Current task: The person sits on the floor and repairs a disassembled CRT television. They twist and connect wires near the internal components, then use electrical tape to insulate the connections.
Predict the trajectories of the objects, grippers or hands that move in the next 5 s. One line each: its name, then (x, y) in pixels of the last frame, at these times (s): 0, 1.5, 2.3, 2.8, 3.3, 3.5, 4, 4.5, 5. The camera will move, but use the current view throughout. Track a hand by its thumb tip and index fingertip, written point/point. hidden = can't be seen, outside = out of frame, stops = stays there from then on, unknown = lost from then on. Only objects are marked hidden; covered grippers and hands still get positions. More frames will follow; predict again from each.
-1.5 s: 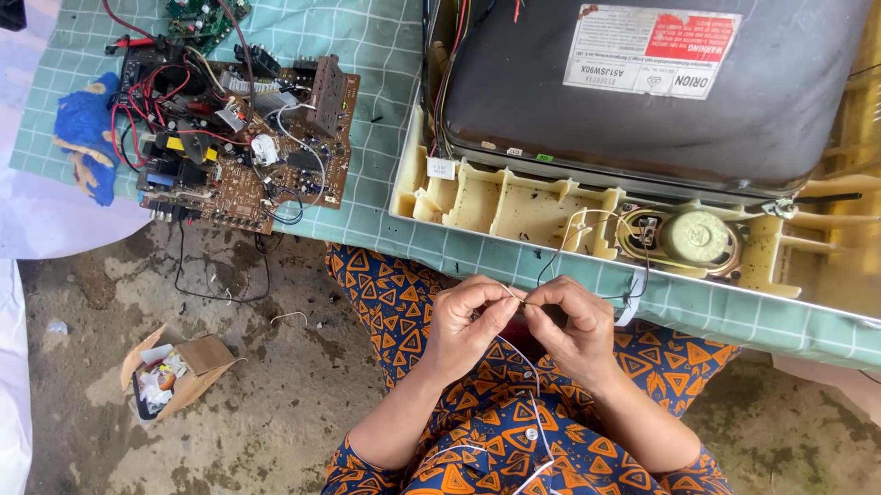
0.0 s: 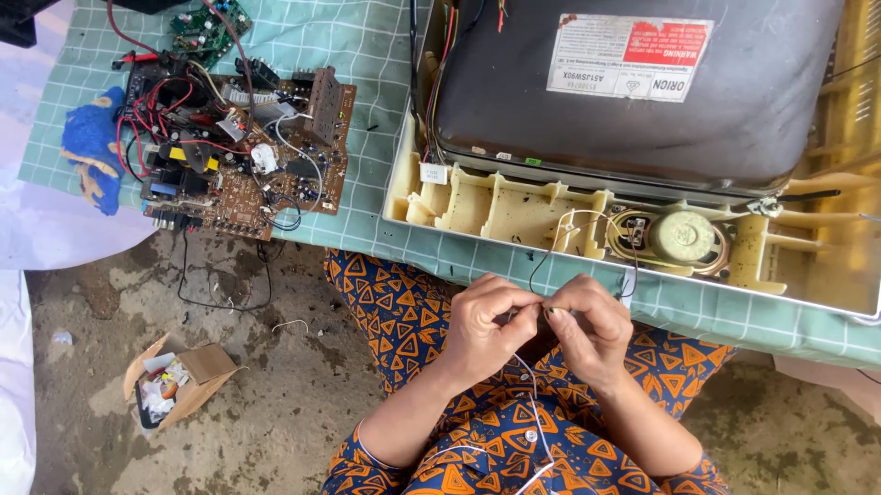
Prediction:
white speaker wire: (570, 217) (570, 217) (583, 180) hidden hidden hidden (624, 207) stops
thin black wire: (537, 268) (528, 257) (632, 257) (785, 204) (804, 171) (790, 69) (728, 64) (748, 61) (751, 61)
left hand: (536, 303)/(542, 305) (560, 309)/(558, 308) (580, 249)/(588, 234) (801, 198)/(829, 175) (784, 135)/(805, 125) (771, 66)/(805, 39) (730, 50)/(737, 51) (745, 55)/(743, 61) (755, 63)/(743, 73)
right hand: (548, 306)/(541, 305) (588, 297)/(572, 290) (719, 252)/(713, 250) (770, 209)/(783, 210) (833, 193)/(827, 190) (803, 87)/(790, 92) (710, 78)/(704, 87) (741, 63)/(739, 72) (751, 58)/(752, 69)

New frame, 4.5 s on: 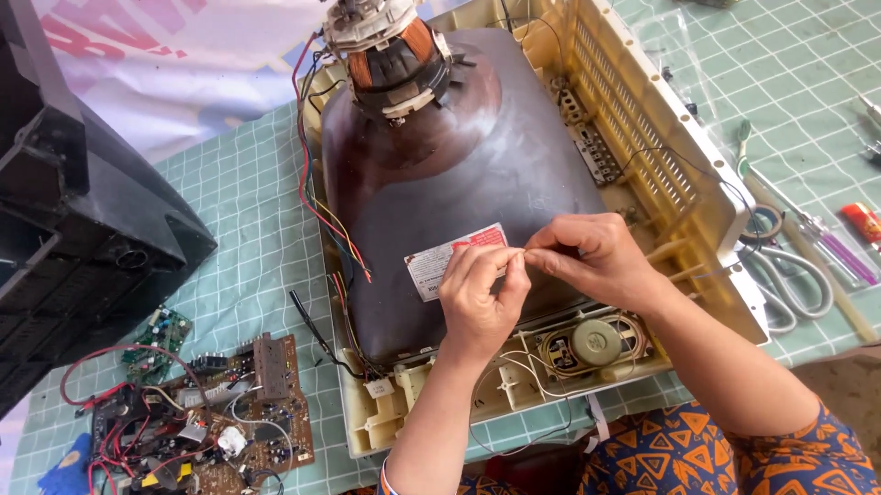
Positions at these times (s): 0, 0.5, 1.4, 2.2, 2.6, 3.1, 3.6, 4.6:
thin black wire: (524, 252) (526, 251) (533, 253) (532, 251) (526, 254) (523, 253) (522, 257) (546, 267)
left hand: (518, 253)/(520, 255) (527, 254)/(526, 259) (529, 257)/(532, 257) (528, 257)/(532, 254) (525, 259)/(526, 257) (517, 257)/(516, 261) (516, 263)/(520, 261) (537, 263)/(533, 267)
right hand: (522, 252)/(527, 255) (525, 249)/(531, 253) (530, 251)/(536, 255) (526, 253)/(530, 256) (523, 256)/(525, 257) (524, 249)/(524, 251) (522, 259)/(516, 253) (795, 176)/(785, 154)

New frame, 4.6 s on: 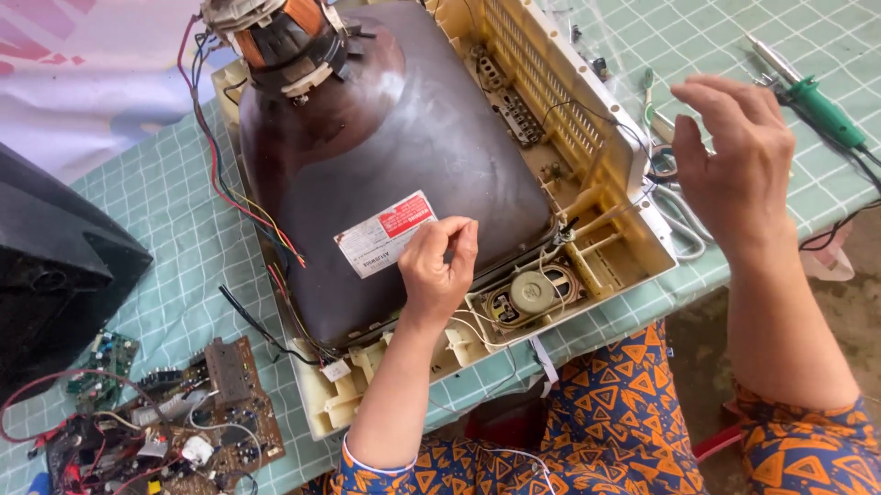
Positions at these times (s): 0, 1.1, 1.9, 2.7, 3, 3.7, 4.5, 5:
white speaker wire: (471, 323) (471, 323) (461, 454) (482, 372) (466, 363) (462, 372) stops
left hand: (470, 224)/(467, 229) (535, 388)/(558, 394) outside (443, 373)/(453, 372) (419, 423)/(425, 411) outside (356, 489)/(358, 476) outside
right hand: (688, 112)/(676, 92) (575, 407)/(547, 350) (498, 364)/(490, 333) (491, 372)/(494, 364) (524, 414)/(498, 382) (514, 432)/(511, 423) (637, 324)/(634, 327) (591, 312)/(590, 324)

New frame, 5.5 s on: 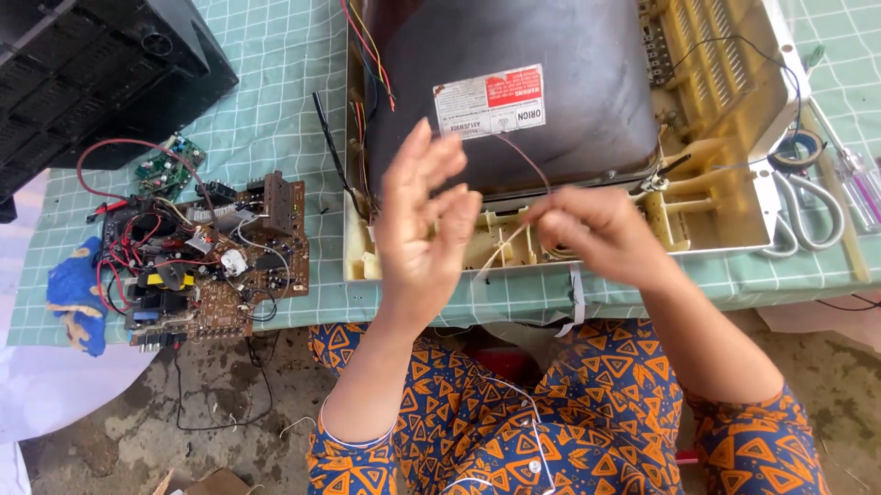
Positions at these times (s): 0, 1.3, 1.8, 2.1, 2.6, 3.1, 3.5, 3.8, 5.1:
red, yellow and blue wire bundle: (365, 41) (365, 41) outside outside (392, 5) (406, 15) (423, 24) (411, 29) (399, 38)
thin wire lead with white plug: hidden hidden hidden hidden hidden (463, 218) (458, 224) (458, 215) (467, 235)
left hand: (471, 199)/(422, 135) (365, 84)/(343, 70) (366, 32)/(360, 33) (400, 55)/(397, 43) (396, 79)/(394, 68) (388, 102)/(386, 84) (427, 146)/(415, 139) (433, 142)/(431, 146) (430, 121)/(443, 128)
right hand: (540, 220)/(523, 222) (517, 159)/(504, 138) (457, 97)/(449, 86) (408, 55)/(402, 27) (421, 77)/(413, 77) (435, 94)/(428, 74) (466, 90)/(471, 104) (466, 95)/(460, 112) (456, 125)/(458, 127)

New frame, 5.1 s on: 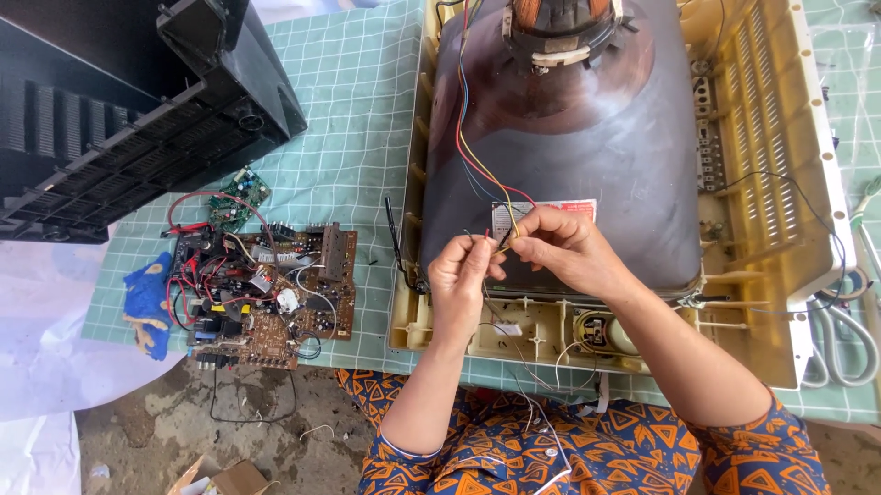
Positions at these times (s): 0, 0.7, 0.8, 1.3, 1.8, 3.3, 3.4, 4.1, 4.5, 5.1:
black electrical tape roll: (844, 283) (844, 283) (844, 283) (844, 283) (844, 283) (844, 283) (844, 283) (854, 285) outside (505, 207)
red, yellow and blue wire bundle: (468, 151) (459, 151) (455, 150) (451, 151) (471, 148) (465, 133) (470, 132) (475, 142) (459, 141) (424, 127)
thin wire lead with white plug: (507, 327) (510, 311) (508, 311) hidden hidden (504, 289) (507, 289) (508, 287) (494, 284) (472, 282)
left hand: (489, 244)/(500, 249) (506, 243)/(508, 244) (504, 239)/(507, 240) (494, 231)/(498, 234) (515, 247)/(514, 253) (498, 206)/(498, 212) (501, 207)/(500, 214) (498, 210)/(500, 218) (489, 209)/(494, 211) (462, 201)/(469, 207)
right hand: (512, 244)/(513, 244) (512, 240)/(504, 227) (513, 239)/(504, 226) (510, 243)/(491, 218) (521, 230)/(510, 223) outside outside (880, 293)/outside outside (496, 219)/(494, 184)

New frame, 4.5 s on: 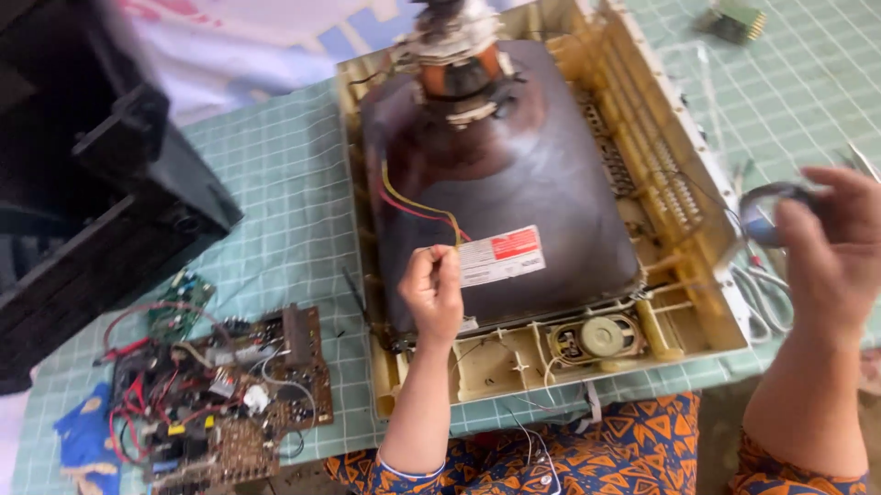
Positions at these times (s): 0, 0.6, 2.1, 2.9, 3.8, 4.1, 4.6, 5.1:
black electrical tape roll: (776, 213) (458, 252) (454, 280) (453, 279) (451, 279) (450, 283) (440, 283) (445, 278)
red, yellow and blue wire bundle: (403, 201) (372, 193) (384, 191) (383, 190) (379, 182) (380, 181) (374, 183) (373, 187)
thin wire lead with white plug: (468, 325) (447, 328) (473, 329) (476, 329) (484, 326) (491, 325) (481, 321) (470, 318)
left hand: (446, 255)/(450, 256) (418, 254)/(426, 258) (424, 252)/(437, 254) (424, 252)/(438, 255) (420, 247)/(434, 250) (422, 249)/(434, 250) (414, 249)/(425, 249) (411, 259)/(419, 254)
right hand: (779, 207)/(804, 176) (455, 263)/(445, 232) (460, 269)/(469, 268) (458, 271)/(469, 268) (456, 268)/(461, 266) (459, 282)/(467, 278) (455, 283)/(457, 275) (459, 252)/(458, 251)

